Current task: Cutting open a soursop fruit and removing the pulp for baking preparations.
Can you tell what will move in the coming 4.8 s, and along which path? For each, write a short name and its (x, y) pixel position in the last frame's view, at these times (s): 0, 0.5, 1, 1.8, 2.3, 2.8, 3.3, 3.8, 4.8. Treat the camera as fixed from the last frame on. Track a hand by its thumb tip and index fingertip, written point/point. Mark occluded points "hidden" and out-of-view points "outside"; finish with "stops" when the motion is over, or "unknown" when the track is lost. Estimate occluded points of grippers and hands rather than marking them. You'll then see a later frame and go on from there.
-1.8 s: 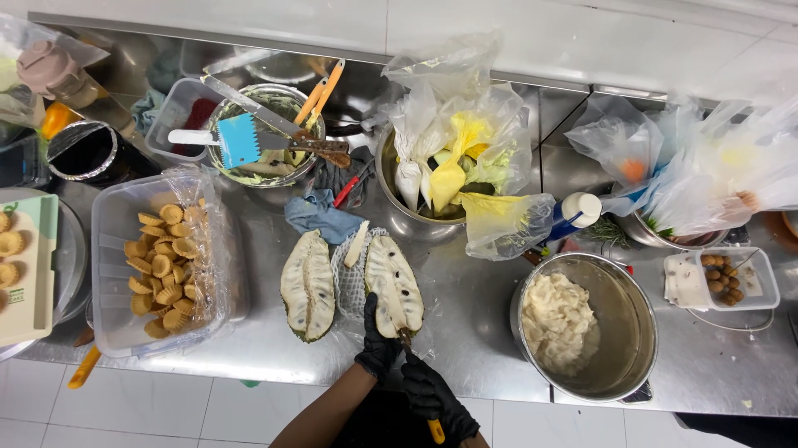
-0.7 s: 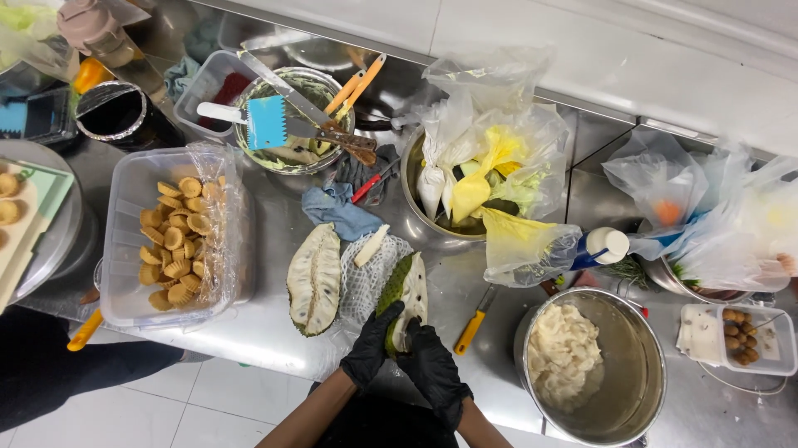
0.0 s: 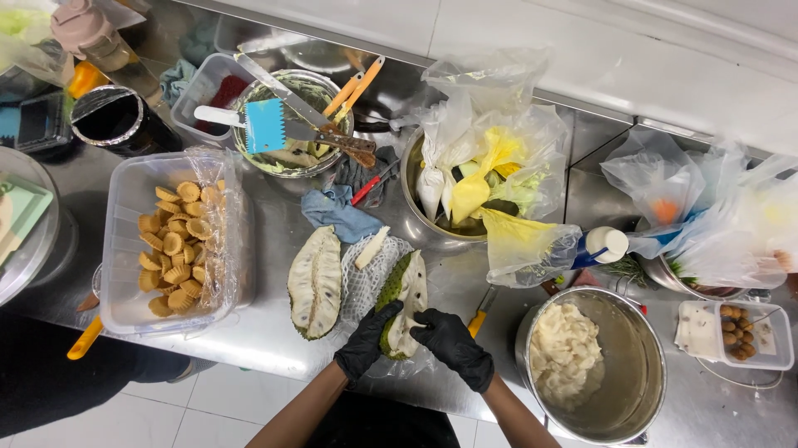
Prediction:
soursop half: (405, 301) (403, 295) (403, 302) (403, 320) (404, 321) (412, 313) (417, 321) (421, 321) (415, 321)
long soursop core strip: hidden hidden (414, 311) (464, 300) (491, 297) (433, 265) (309, 163) (315, 144) (315, 144)
left hand: (395, 308)/(402, 300) (397, 305)/(401, 298) (395, 308)/(403, 301) (376, 324)/(388, 318) (375, 330)/(385, 314) (393, 336)/(402, 308) (402, 338)/(407, 314) (405, 345)/(409, 317) (392, 316)/(405, 321)
right hand: (414, 330)/(420, 313) (409, 329)/(414, 325) (415, 321)/(429, 319) (481, 310)/(484, 295) (523, 314)/(522, 303) (450, 296)/(439, 296) (324, 155)/(332, 170) (408, 241)/(390, 226) (376, 258)/(379, 253)

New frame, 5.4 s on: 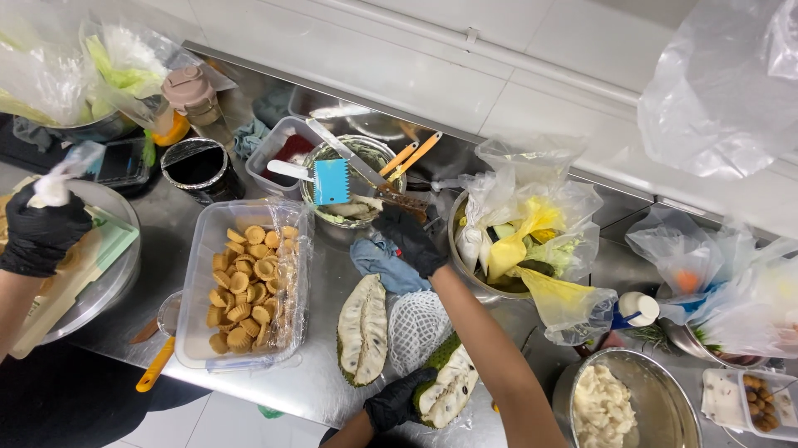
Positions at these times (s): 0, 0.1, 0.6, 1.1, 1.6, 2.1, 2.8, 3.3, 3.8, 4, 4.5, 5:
soursop half: (448, 382) (447, 382) (449, 366) (446, 385) (462, 371) (466, 378) (451, 380) (447, 381) (449, 383) (448, 383) (456, 388) (458, 378)
left hand: (429, 371)/(440, 379) (427, 373)/(438, 378) (412, 372)/(424, 377) (432, 376)/(437, 362) (446, 384)/(454, 370) (455, 404)/(458, 392) (420, 403)/(429, 394) (418, 376)/(428, 376) (439, 357)/(441, 355) (431, 356)/(437, 353) (428, 356)/(439, 354) (421, 338)/(447, 341)
right hand: (376, 229)/(375, 225) (386, 286)/(389, 279) (388, 323)/(392, 299) (408, 308)/(416, 294) (504, 392)/(495, 373) (486, 399)/(481, 378) (485, 406)/(478, 388) (484, 402)/(477, 387) (477, 373)/(469, 361) (482, 374)/(476, 362) (497, 377)/(485, 361) (503, 367)/(486, 353)

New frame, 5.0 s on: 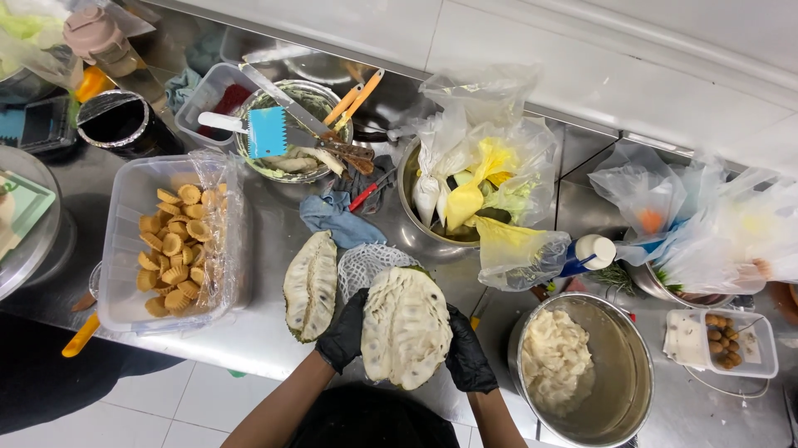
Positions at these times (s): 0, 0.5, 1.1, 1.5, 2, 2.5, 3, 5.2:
soursop half: (405, 326) (404, 359) (403, 322) (403, 318) (404, 315) (403, 314) (404, 315) (412, 298)
left hand: (368, 290)/(395, 291) (384, 294)/(410, 296) (377, 306)/(383, 297) (387, 312)/(387, 300) (372, 315)/(379, 306) (371, 314)/(379, 304) (369, 320)/(377, 303) unknown
right hand: (448, 312)/(434, 301) (445, 318)/(434, 304) (426, 335)/(434, 313) (427, 323)/(430, 311) (420, 351)/(424, 330) (418, 344)/(422, 330) (445, 346)/(450, 347) (447, 335)/(440, 329)

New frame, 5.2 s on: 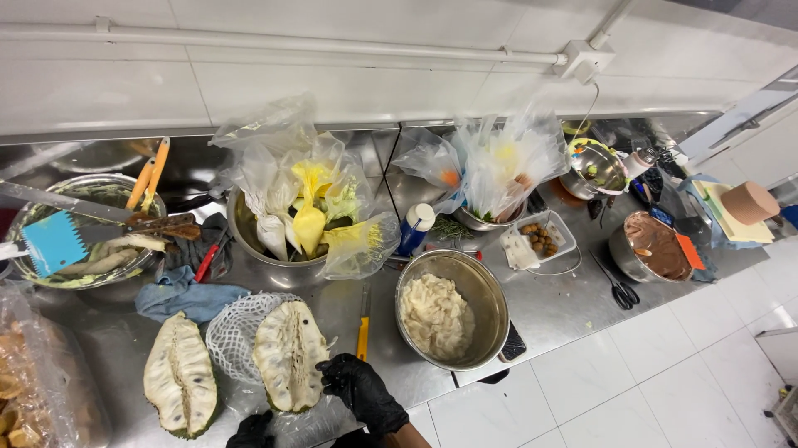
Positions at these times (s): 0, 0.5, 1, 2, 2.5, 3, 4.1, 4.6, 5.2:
soursop half: (289, 356) (289, 356) (289, 356) (289, 356) (289, 356) (267, 342) (276, 379) (284, 368) (274, 363)
red-handled knife: (209, 258) (209, 258) (209, 258) (215, 236) (225, 278) (329, 364) (256, 390) (255, 394) (282, 372)

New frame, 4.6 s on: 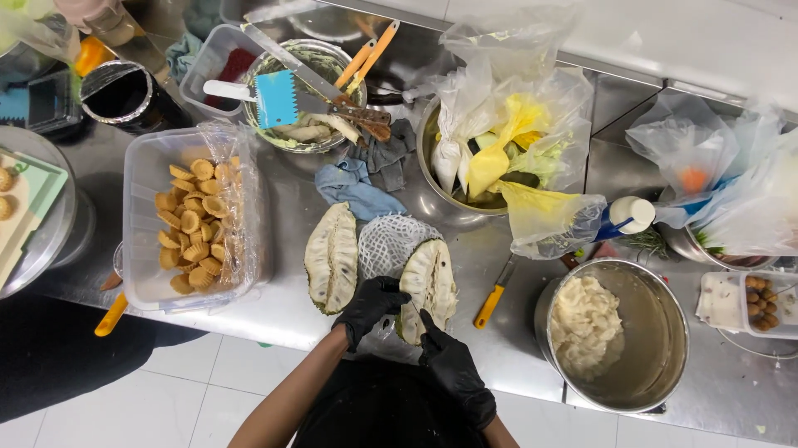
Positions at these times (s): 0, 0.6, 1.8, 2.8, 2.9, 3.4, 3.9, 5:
red-handled knife: (428, 324) (453, 320) (436, 311) (408, 310) (415, 306) (442, 314) hidden (429, 306)
small piece of soursop pulp: hidden hidden (414, 300) (386, 302) (382, 302) (413, 307) (566, 289) hidden
left hand: (408, 297)/(407, 292) (417, 297)/(410, 268) (408, 310)/(412, 304) (378, 309)/(382, 301) (373, 308)/(378, 299) (408, 319)/(411, 303) (558, 308)/(558, 300) (410, 288)/(415, 269)
right hand: (423, 340)/(424, 310) (452, 342)/(450, 311) (437, 344)/(435, 306) (422, 342)/(416, 313) (423, 339)/(418, 315) (440, 337)/(438, 320) (426, 361)/(427, 345) (423, 318)/(423, 298)

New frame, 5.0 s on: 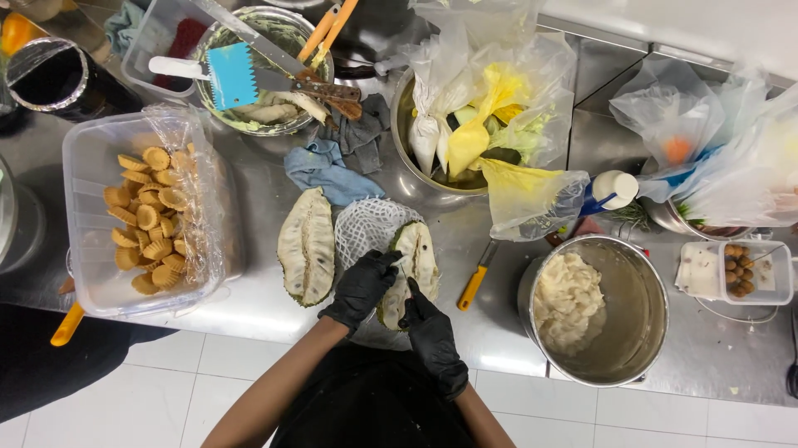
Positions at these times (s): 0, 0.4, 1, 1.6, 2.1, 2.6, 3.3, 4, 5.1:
red-handled knife: (413, 294) (413, 284) (425, 301) (423, 316) (428, 326) (441, 342) (428, 328) (416, 319) hidden
small piece of soursop pulp: hidden hidden hidden (391, 286) (393, 299) (398, 296) (402, 305) (400, 302) (573, 306)
left hand: (394, 273)/(399, 253) (397, 267)/(398, 255) (401, 285)/(402, 249) (391, 290)/(401, 254) (395, 299)/(411, 279) (397, 299)/(412, 293) (393, 302)/(397, 311) (387, 303)/(394, 303) (569, 320)/(577, 298)
right hand: (408, 305)/(408, 283) (409, 313)/(410, 274) (433, 322)/(427, 296) (432, 338)/(427, 318) (439, 351)/(433, 330) (443, 337)/(428, 334) (438, 350)/(434, 333) (422, 342)/(419, 303) (463, 356)/(460, 335)

